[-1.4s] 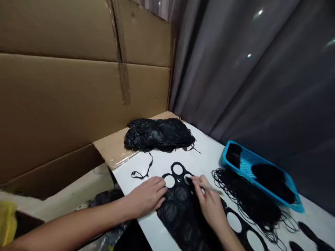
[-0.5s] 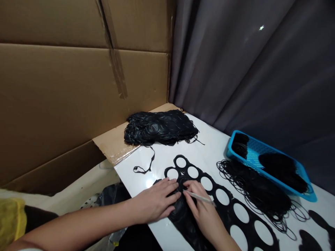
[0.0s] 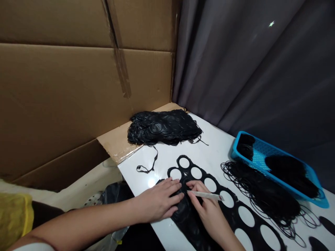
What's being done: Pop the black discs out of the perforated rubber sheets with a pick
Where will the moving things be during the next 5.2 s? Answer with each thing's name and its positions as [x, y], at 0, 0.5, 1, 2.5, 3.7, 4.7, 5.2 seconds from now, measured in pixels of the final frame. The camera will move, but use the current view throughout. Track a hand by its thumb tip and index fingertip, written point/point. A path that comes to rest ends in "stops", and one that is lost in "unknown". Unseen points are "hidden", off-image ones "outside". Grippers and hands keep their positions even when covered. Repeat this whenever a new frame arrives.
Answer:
white pick tool: [205, 195] [226, 183] [236, 210] [253, 233] outside outside outside
black rubber disc: [187, 185] [203, 178] hidden hidden hidden hidden hidden
black rubber disc: hidden hidden hidden [226, 210] outside hidden hidden
black rubber disc: hidden [213, 238] [213, 238] [213, 238] [213, 238] [213, 238] [262, 219]
left hand: [177, 210]/[185, 196] [172, 200]/[184, 192] [179, 192]/[182, 191] [189, 192]/[194, 180] [196, 231]/[215, 222] outside outside
right hand: [192, 190]/[188, 190] [212, 177]/[207, 178] [225, 196]/[217, 193] [234, 215]/[225, 212] outside [225, 247]/outside [263, 231]/[254, 232]

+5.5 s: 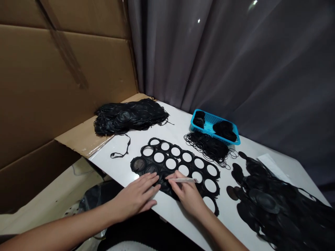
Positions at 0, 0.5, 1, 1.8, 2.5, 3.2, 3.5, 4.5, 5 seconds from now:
white pick tool: [183, 180] [178, 181] [177, 183] [165, 171] [159, 179] [155, 160] [150, 163] [138, 178] [305, 218]
black rubber disc: [139, 165] [139, 165] [139, 165] [139, 165] [139, 165] [139, 165] [137, 167] [139, 163] [259, 194]
left hand: [154, 201]/[162, 187] [152, 200]/[161, 189] [151, 200]/[161, 189] [143, 191]/[148, 182] [142, 191]/[147, 182] [131, 182]/[137, 176] [130, 181]/[134, 177] [129, 180]/[135, 176] [133, 168]/[135, 170]
right hand: [170, 179]/[168, 184] [166, 181]/[167, 188] [166, 182]/[165, 187] [155, 170]/[153, 174] [150, 179]/[146, 181] [146, 160]/[143, 163] [140, 167]/[140, 171] [141, 167]/[135, 172] [256, 198]/[254, 202]

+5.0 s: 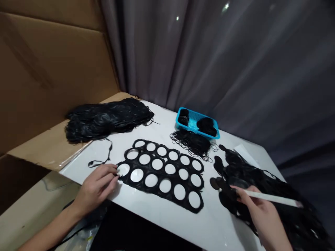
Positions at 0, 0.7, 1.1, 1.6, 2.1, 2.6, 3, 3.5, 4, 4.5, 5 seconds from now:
white pick tool: [272, 199] [222, 214] [219, 217] [249, 194] [218, 187] [216, 188] [215, 183] [216, 167] [214, 171] [242, 157] [223, 161]
left hand: [117, 177]/[120, 179] [180, 218]/[197, 206] [180, 216]/[197, 207] [179, 221]/[195, 209] [185, 201]/[196, 185] [184, 201]/[196, 186] [185, 201]/[196, 186] [197, 201]/[200, 178] [188, 191]/[196, 174] [189, 191]/[197, 174] [201, 166]/[201, 148]
right hand: [236, 188]/[235, 192] [203, 203]/[204, 211] [201, 205]/[200, 211] [235, 183]/[230, 180] [202, 182]/[200, 185] [202, 182]/[199, 184] [213, 176]/[207, 172] [203, 164]/[201, 168] [201, 167]/[198, 170] [227, 151]/[227, 156] [203, 160]/[207, 166]

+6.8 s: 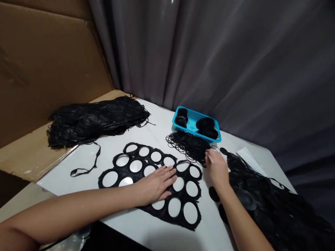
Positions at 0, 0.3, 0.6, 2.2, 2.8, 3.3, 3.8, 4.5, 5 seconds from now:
white pick tool: [210, 159] [229, 161] [206, 179] [229, 196] [198, 226] [190, 222] [226, 174] [177, 216] [165, 243]
thin black rubber ring: hidden [191, 214] [191, 214] [210, 184] hidden hidden hidden hidden hidden
thin black rubber ring: hidden hidden hidden [176, 209] [176, 211] [181, 201] [206, 173] hidden hidden
left hand: [171, 195]/[178, 179] [170, 197]/[178, 180] [170, 221]/[177, 198] outside/[217, 248] outside/[170, 236] outside/[171, 237] outside/[168, 245] [147, 249]/[154, 231] outside/[155, 234]
right hand: [206, 156]/[205, 160] [211, 156]/[214, 163] [188, 178]/[188, 180] [219, 187]/[221, 183] [178, 220]/[176, 223] [192, 208]/[181, 203] [208, 169]/[209, 175] [160, 215]/[163, 224] [168, 216]/[155, 214]

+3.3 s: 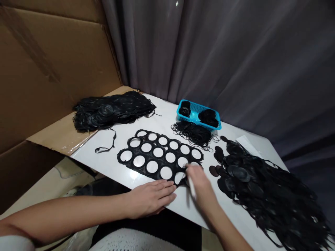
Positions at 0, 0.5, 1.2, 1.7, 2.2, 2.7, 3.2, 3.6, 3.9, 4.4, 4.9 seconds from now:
white pick tool: [191, 185] [222, 150] [181, 179] [171, 199] [194, 146] [205, 146] [183, 159] [183, 161] [183, 162] [188, 148] [193, 137]
thin black rubber ring: [184, 173] [206, 152] hidden hidden hidden hidden hidden hidden hidden hidden hidden
thin black rubber ring: [166, 173] [166, 173] [166, 174] [166, 176] [180, 151] [187, 148] hidden hidden hidden hidden hidden
thin black rubber ring: hidden hidden hidden hidden [169, 158] [169, 158] [169, 158] [169, 158] [169, 158] [184, 143] hidden
left hand: [166, 206]/[176, 196] [160, 211]/[174, 201] [157, 204]/[163, 192] [158, 206]/[163, 193] [161, 190]/[167, 176] [164, 182]/[167, 166] [163, 181]/[167, 166] [163, 180]/[167, 166] [163, 181]/[167, 166] [162, 180]/[167, 166] [167, 164]/[171, 150]
right hand: [193, 176]/[184, 173] [207, 148]/[208, 153] [167, 179]/[169, 186] [173, 181]/[163, 180] [180, 146]/[183, 150] [186, 143]/[188, 147] [170, 159]/[173, 165] [170, 161]/[171, 166] [171, 159]/[172, 166] [187, 146]/[183, 148] [179, 138]/[182, 142]

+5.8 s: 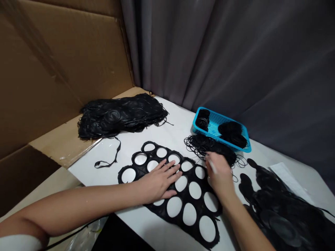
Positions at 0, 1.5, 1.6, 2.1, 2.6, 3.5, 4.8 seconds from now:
white pick tool: [211, 165] [185, 168] [183, 170] [218, 148] [186, 148] [162, 170] [163, 167]
thin black rubber ring: hidden [172, 161] [172, 160] [204, 148] hidden hidden hidden
right hand: [207, 163]/[202, 160] [174, 165]/[173, 171] [172, 167]/[171, 172] [203, 144]/[207, 150] [171, 148]/[175, 151] [162, 159]/[155, 159] [165, 156]/[159, 156]

